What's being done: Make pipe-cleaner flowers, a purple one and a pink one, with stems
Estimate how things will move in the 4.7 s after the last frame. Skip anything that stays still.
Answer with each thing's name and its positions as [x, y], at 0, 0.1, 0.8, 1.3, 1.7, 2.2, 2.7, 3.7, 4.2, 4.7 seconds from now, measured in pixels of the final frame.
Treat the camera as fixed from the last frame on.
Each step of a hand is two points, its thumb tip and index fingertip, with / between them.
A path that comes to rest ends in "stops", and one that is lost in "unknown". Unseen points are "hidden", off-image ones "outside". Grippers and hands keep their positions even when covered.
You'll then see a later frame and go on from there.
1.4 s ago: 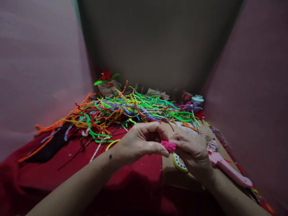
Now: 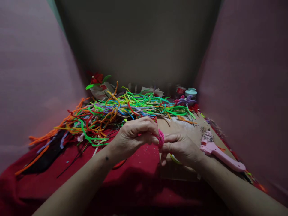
pink pipe-cleaner flower bud: [161, 139] [161, 138] [160, 141] [159, 140] [160, 142] [176, 134] [169, 127] [162, 129] [162, 127] [168, 116]
thin dark wire stem: hidden hidden hidden hidden hidden hidden hidden hidden [104, 126] [136, 144]
left hand: [161, 141]/[161, 142] [161, 141]/[160, 140] [160, 145]/[160, 142] [159, 140]/[157, 134] [161, 138]/[160, 138] [154, 122]/[155, 124] [118, 120]/[119, 120] [110, 138]/[112, 139] [111, 123]/[111, 125] [147, 129]/[147, 131]
right hand: [159, 150]/[160, 154] [159, 150]/[160, 154] [159, 152]/[165, 158] [158, 151]/[159, 157] [159, 151]/[162, 157] [175, 146]/[174, 152] [169, 140]/[166, 142] [161, 137]/[162, 141] [161, 135]/[164, 140] [167, 122]/[165, 122]

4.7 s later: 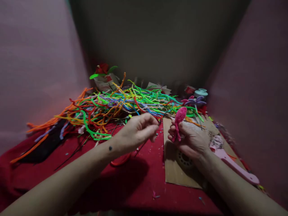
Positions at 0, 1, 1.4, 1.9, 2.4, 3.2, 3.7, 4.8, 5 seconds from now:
pink pipe-cleaner flower bud: [180, 116] [185, 115] [186, 114] [184, 116] [184, 116] [184, 115] [181, 118] stops
thin dark wire stem: [144, 144] [171, 139] [171, 138] [169, 139] [170, 140] [167, 144] [168, 148] [168, 160] [170, 156]
left hand: [158, 128]/[157, 131] [173, 142]/[173, 147] [170, 143]/[172, 148] [169, 141]/[168, 147] [169, 143]/[168, 148] [168, 139]/[167, 147] [171, 140]/[169, 149] [170, 137]/[171, 139] [172, 136]/[171, 138]

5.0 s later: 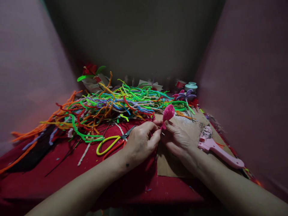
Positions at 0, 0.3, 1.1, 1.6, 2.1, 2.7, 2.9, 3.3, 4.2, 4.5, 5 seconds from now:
pink pipe-cleaner flower bud: [168, 113] [168, 115] [170, 114] [170, 113] [169, 114] [166, 116] [167, 119] [167, 122] [162, 125] [162, 125] [165, 125]
left hand: [160, 131]/[159, 134] [160, 131]/[162, 125] [163, 127]/[166, 129] [164, 125]/[165, 128] [169, 122]/[163, 126] [161, 123]/[158, 129] [160, 125]/[160, 130] [160, 128]/[161, 131] [162, 130]/[165, 131] [161, 131]/[162, 137] [160, 132]/[166, 132]
right hand: [164, 122]/[162, 121] [162, 122]/[163, 120] [165, 121]/[163, 119] [164, 121]/[162, 120] [163, 122]/[159, 117] [160, 126]/[157, 116] [165, 124]/[166, 106] [166, 125]/[166, 114] [163, 125]/[165, 121] [161, 128]/[163, 121] [171, 128]/[167, 118]

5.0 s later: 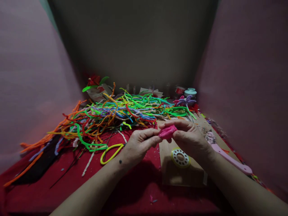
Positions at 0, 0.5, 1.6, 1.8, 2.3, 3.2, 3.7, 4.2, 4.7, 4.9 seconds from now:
pink pipe-cleaner flower bud: [167, 132] [165, 132] [169, 127] [170, 128] [170, 127] [163, 119] [149, 113] [144, 110] [147, 111] [149, 112]
thin dark wire stem: hidden hidden hidden hidden hidden [136, 155] [135, 150] [137, 147] [138, 148] [139, 148]
yellow tape roll with white perforated core: [180, 158] [180, 158] [180, 158] [180, 158] [180, 158] [180, 158] [180, 156] [171, 134] [165, 129] [163, 132]
left hand: [163, 139]/[169, 139] [163, 138]/[168, 136] [164, 135]/[165, 143] [164, 135]/[163, 143] [165, 134]/[159, 143] [160, 125]/[155, 133] [150, 120]/[146, 128] [145, 116]/[144, 123] [147, 117]/[150, 125] [148, 118]/[156, 125]
right hand: [174, 135]/[169, 125] [170, 131]/[168, 126] [176, 125]/[171, 115] [179, 127]/[173, 120] [177, 126]/[173, 122] [179, 118]/[173, 111] [181, 163]/[168, 145] [177, 133]/[166, 118] [170, 122]/[163, 118] [166, 123]/[160, 122]

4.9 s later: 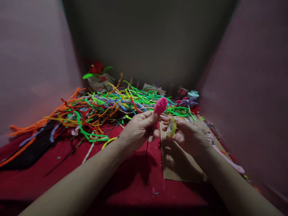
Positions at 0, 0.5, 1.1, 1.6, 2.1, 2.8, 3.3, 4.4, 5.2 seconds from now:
pink pipe-cleaner flower bud: [161, 106] [160, 108] [156, 107] [154, 106] [154, 107] [157, 108] [158, 109] [162, 109] [161, 109]
thin dark wire stem: [148, 141] [149, 141] [149, 141] [149, 140] [149, 141] [151, 145] [152, 146] [154, 142] [155, 144]
yellow tape roll with white perforated core: [171, 128] [170, 132] [175, 128] [177, 123] [178, 127] [170, 131] [172, 139] [179, 133] hidden
left hand: [160, 113]/[166, 121] [160, 115]/[164, 121] [156, 115]/[160, 119] [152, 115]/[157, 117] [152, 116]/[157, 118] [155, 119]/[161, 120] [156, 120]/[161, 121] [162, 118]/[171, 121] [160, 117]/[164, 121]
right hand: [174, 120]/[168, 118] [171, 122]/[163, 121] [169, 134]/[166, 114] [173, 130]/[175, 128] [170, 132]/[178, 133] [166, 137]/[168, 117] [172, 128]/[166, 124] [175, 125]/[173, 126] [174, 128]/[172, 130]

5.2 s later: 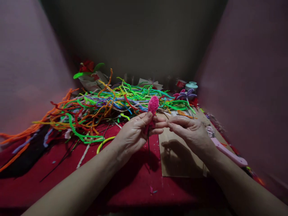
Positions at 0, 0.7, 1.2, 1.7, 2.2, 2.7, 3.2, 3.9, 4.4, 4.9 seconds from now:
pink pipe-cleaner flower bud: [153, 105] [159, 110] [167, 115] [169, 114] [169, 114] [169, 115] [169, 115] [170, 114] [170, 116] [172, 123]
thin dark wire stem: [148, 143] [145, 148] [148, 150] [148, 150] [149, 145] hidden hidden [160, 138] hidden hidden
left hand: [154, 114]/[158, 117] [160, 118]/[158, 127] [166, 124]/[168, 132] [165, 126]/[167, 122] [165, 127]/[159, 128] [165, 126]/[161, 128] [164, 128]/[159, 129] [166, 127]/[165, 134] [165, 127]/[162, 132] [166, 134]/[164, 135]
right hand: [169, 124]/[167, 126] [164, 126]/[161, 130] [164, 124]/[160, 126] [165, 126]/[163, 128] [166, 125]/[165, 129] [165, 127]/[161, 128] [165, 127]/[161, 128] [164, 126]/[161, 128] [165, 129]/[162, 129] [164, 136]/[163, 136]

